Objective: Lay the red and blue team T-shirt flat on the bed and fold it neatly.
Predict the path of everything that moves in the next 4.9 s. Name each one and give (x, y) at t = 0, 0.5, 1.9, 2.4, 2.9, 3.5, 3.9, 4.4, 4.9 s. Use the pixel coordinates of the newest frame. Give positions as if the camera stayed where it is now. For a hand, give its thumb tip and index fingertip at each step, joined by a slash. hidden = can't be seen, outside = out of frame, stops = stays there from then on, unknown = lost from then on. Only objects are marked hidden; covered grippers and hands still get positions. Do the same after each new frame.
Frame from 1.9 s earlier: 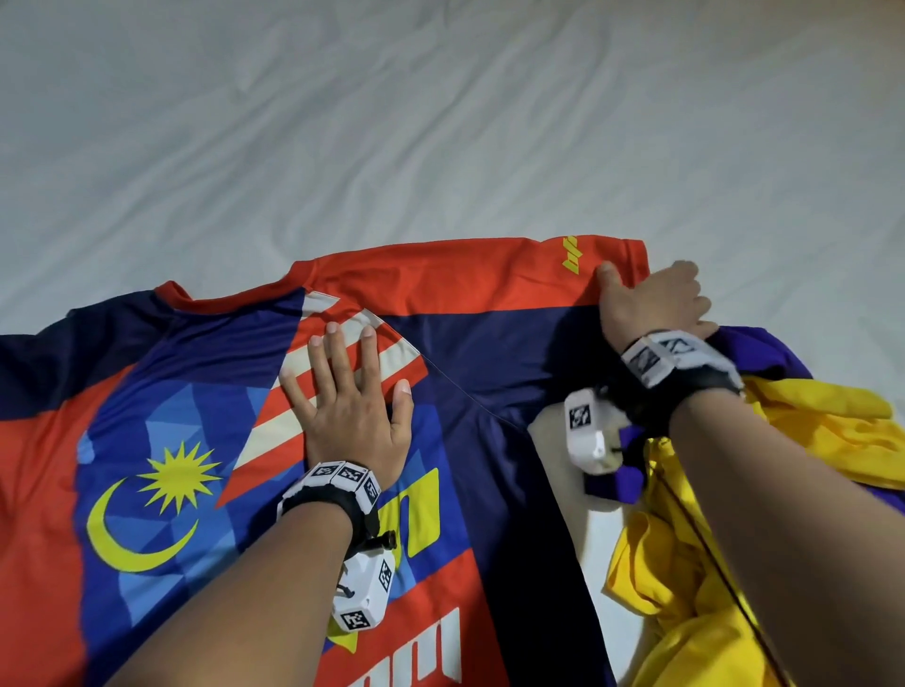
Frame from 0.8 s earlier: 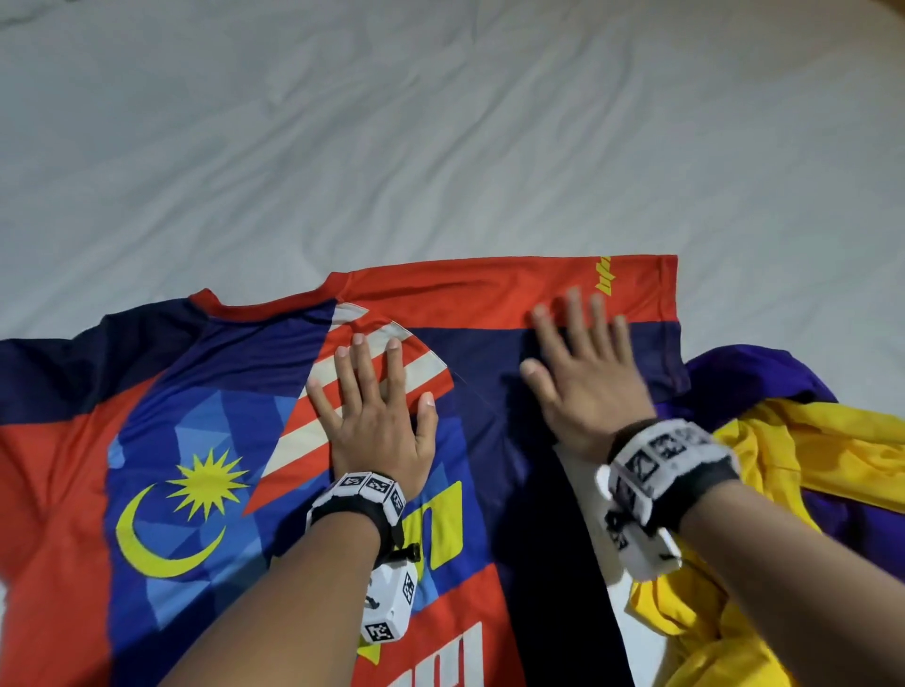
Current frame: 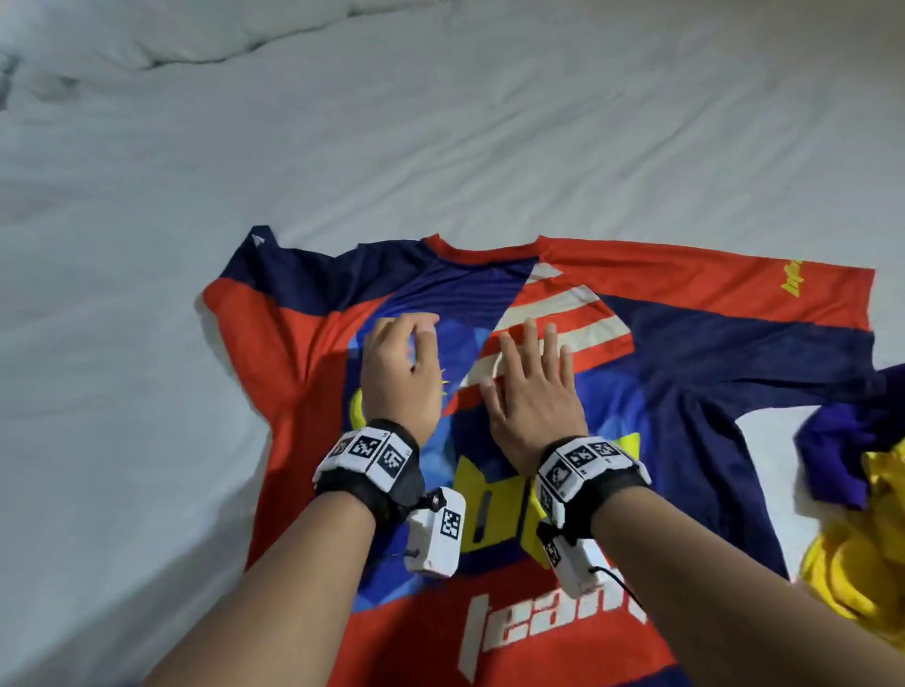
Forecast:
red and blue team T-shirt: (488, 503) (518, 458) (505, 458) (533, 453) (504, 498) (493, 533) (520, 560) (514, 591) (511, 573)
left hand: (420, 325)/(438, 321) (256, 294)/(224, 299) (341, 362)/(336, 309) (356, 306)/(339, 262) (407, 294)/(388, 257) (424, 470)/(403, 409) (319, 576)/(286, 525) outside outside/(428, 670)
right hand: (488, 377)/(505, 334) (393, 376)/(427, 333) (397, 378)/(430, 334) (391, 373)/(424, 331) (496, 303)/(521, 266) (524, 468)/(544, 411) (634, 584)/(670, 518) outside outside

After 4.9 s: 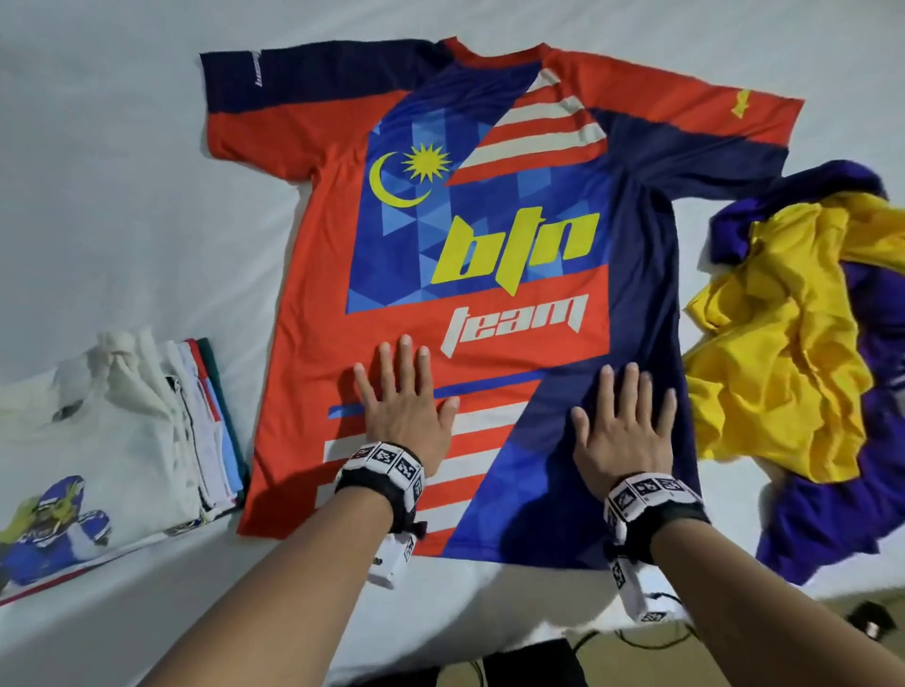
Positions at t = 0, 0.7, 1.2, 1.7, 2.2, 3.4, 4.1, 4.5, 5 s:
red and blue team T-shirt: (488, 283) (488, 280) (474, 281) (447, 263) (430, 275) (442, 286) (449, 283) (447, 281) (441, 276)
left hand: (452, 394)/(422, 345) (695, 226)/(636, 222) (635, 218)/(623, 223) (534, 217)/(535, 215) (528, 224)/(512, 224) (502, 427)/(485, 441) (531, 387)/(538, 341) (520, 339)/(517, 295) (525, 248)/(519, 234)
right hand: (581, 410)/(612, 379) (691, 153)/(698, 140) (652, 112)/(664, 89) (574, 57)/(573, 58) (566, 170)/(578, 155) (573, 430)/(597, 419) (550, 386)/(561, 337) (556, 352)/(572, 302) (619, 211)/(617, 199)

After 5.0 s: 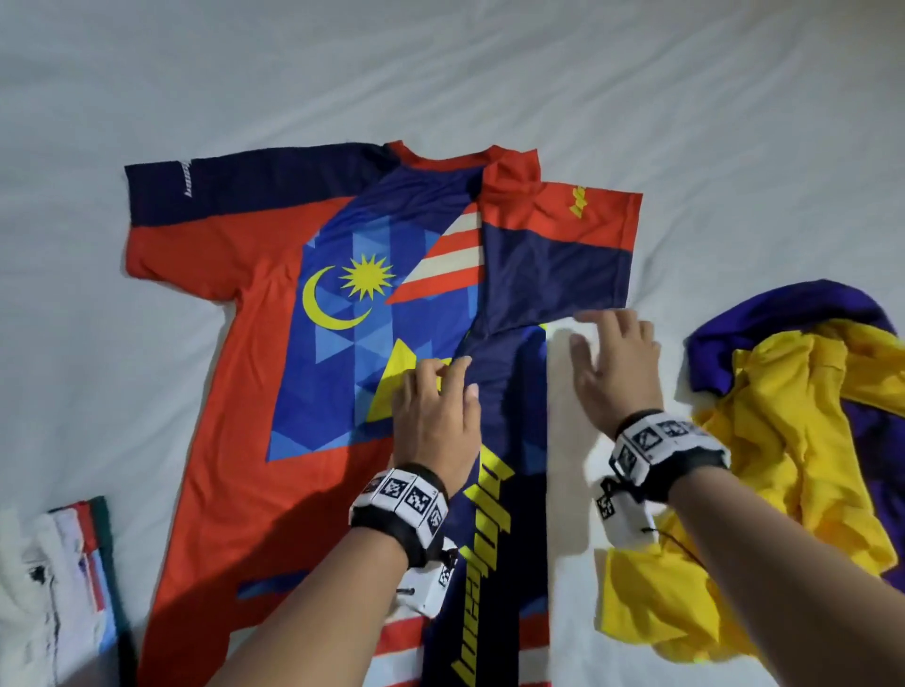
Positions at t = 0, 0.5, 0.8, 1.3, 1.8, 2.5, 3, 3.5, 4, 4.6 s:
red and blue team T-shirt: (375, 418) (382, 398) (388, 388) (408, 399) (403, 408) (403, 399) (406, 402) (391, 398) (394, 394) (399, 398)
left hand: (472, 386)/(467, 364) (553, 322)/(573, 299) (506, 296)/(516, 283) (433, 284)/(409, 278) (404, 322)/(390, 298) (424, 324)/(397, 280) (428, 327)/(398, 281) (308, 303)/(269, 277) (282, 302)/(254, 320) (273, 291)/(265, 304)
right hand: (579, 341)/(578, 322) (608, 212)/(637, 180) (598, 184)/(599, 193) (529, 320)/(545, 305) (524, 340)/(550, 318) (523, 176)/(532, 192) (474, 324)/(503, 283) (394, 275)/(421, 242) (323, 196)/(338, 164) (350, 158)/(365, 155)

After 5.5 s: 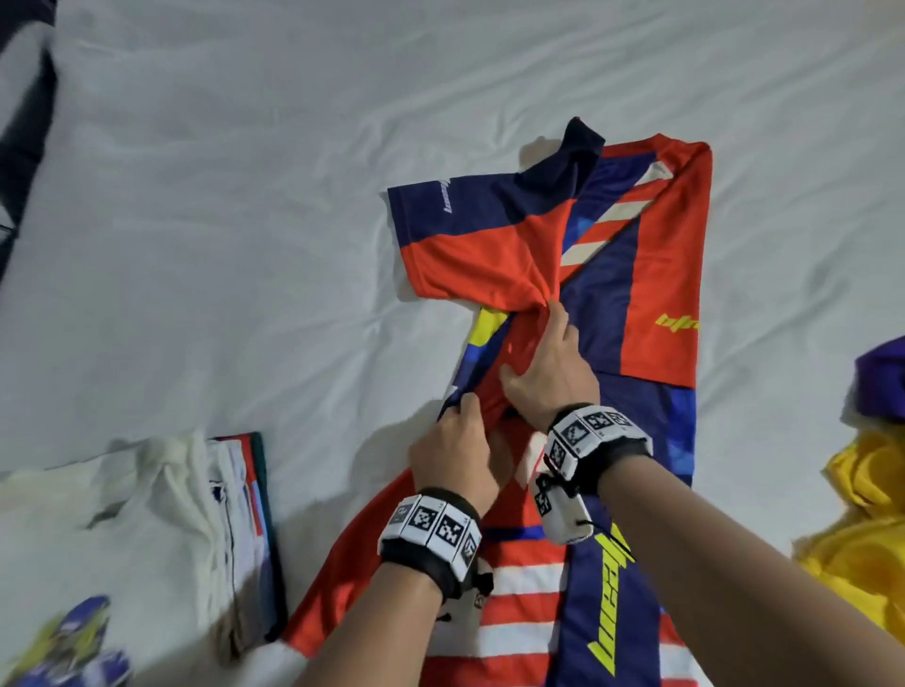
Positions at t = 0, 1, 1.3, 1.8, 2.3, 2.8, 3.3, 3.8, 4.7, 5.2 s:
red and blue team T-shirt: (580, 390) (566, 418) (561, 425) (557, 438) (561, 434) (572, 421) (570, 413) (575, 401) (583, 389) (570, 408)
left hand: (479, 452)/(475, 404) (454, 630)/(454, 607) outside/(428, 679) outside (438, 594)/(431, 552) (493, 496)/(476, 428) (464, 397)/(461, 398) (439, 223)/(424, 179) (535, 311)/(528, 315) (507, 310)/(490, 327)
right hand: (504, 369)/(545, 310) (549, 403)/(569, 383) (491, 597)/(525, 587) (500, 660)/(517, 631) (519, 615)/(553, 575) (575, 364)/(580, 372) (515, 353)/(517, 338) (440, 305)/(443, 291) (645, 351)/(625, 344) (555, 348)/(600, 311)

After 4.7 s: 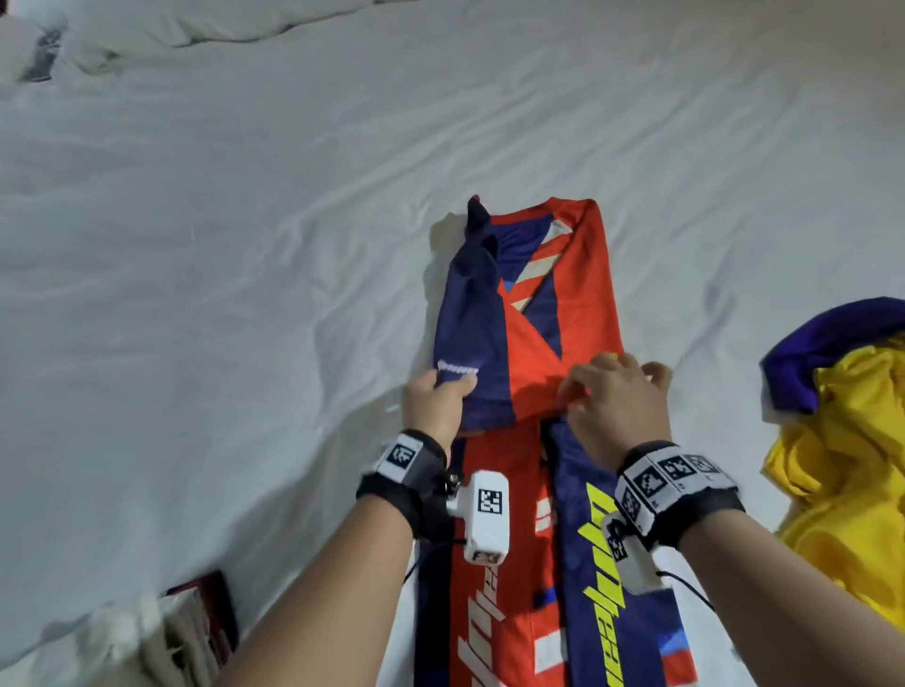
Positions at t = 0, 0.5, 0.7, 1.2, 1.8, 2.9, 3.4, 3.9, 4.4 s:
red and blue team T-shirt: (537, 446) (531, 464) (531, 456) (526, 455) (525, 448) (542, 495) (543, 506) (563, 477) (545, 368)
left hand: (478, 379)/(472, 384) (452, 382)/(440, 401) (471, 318)/(436, 345) (470, 223)/(460, 235) (465, 405)/(453, 359) outside outside outside/(456, 680) (440, 391)/(461, 360)
right hand: (582, 402)/(565, 396) (504, 408)/(537, 364) (504, 411)/(537, 367) (504, 412)/(536, 367) (504, 411)/(536, 369) outside outside outside (664, 400)/(632, 374)

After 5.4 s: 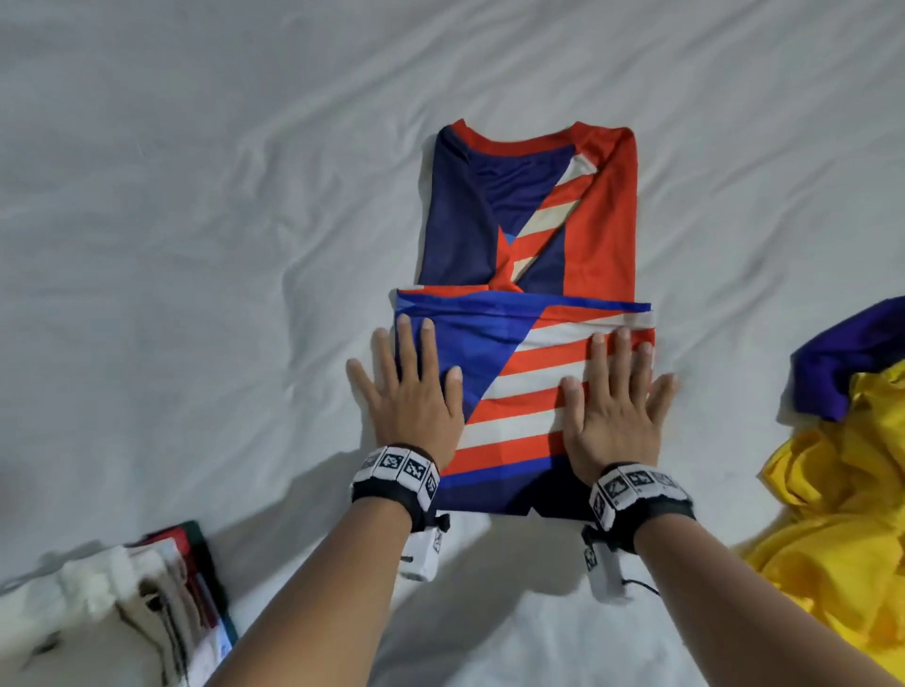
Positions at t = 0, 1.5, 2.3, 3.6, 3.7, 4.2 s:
red and blue team T-shirt: (526, 333) (523, 365) (523, 544) (526, 439) stops
left hand: (452, 371)/(423, 325) (429, 508)/(417, 448) (394, 685)/(396, 685) (515, 408)/(500, 343) (520, 424)/(519, 366) (495, 438)/(471, 385)
right hand: (575, 383)/(605, 340) (544, 533)/(526, 440) outside/(577, 684) (561, 404)/(572, 348) (527, 425)/(533, 366) (541, 450)/(566, 395)

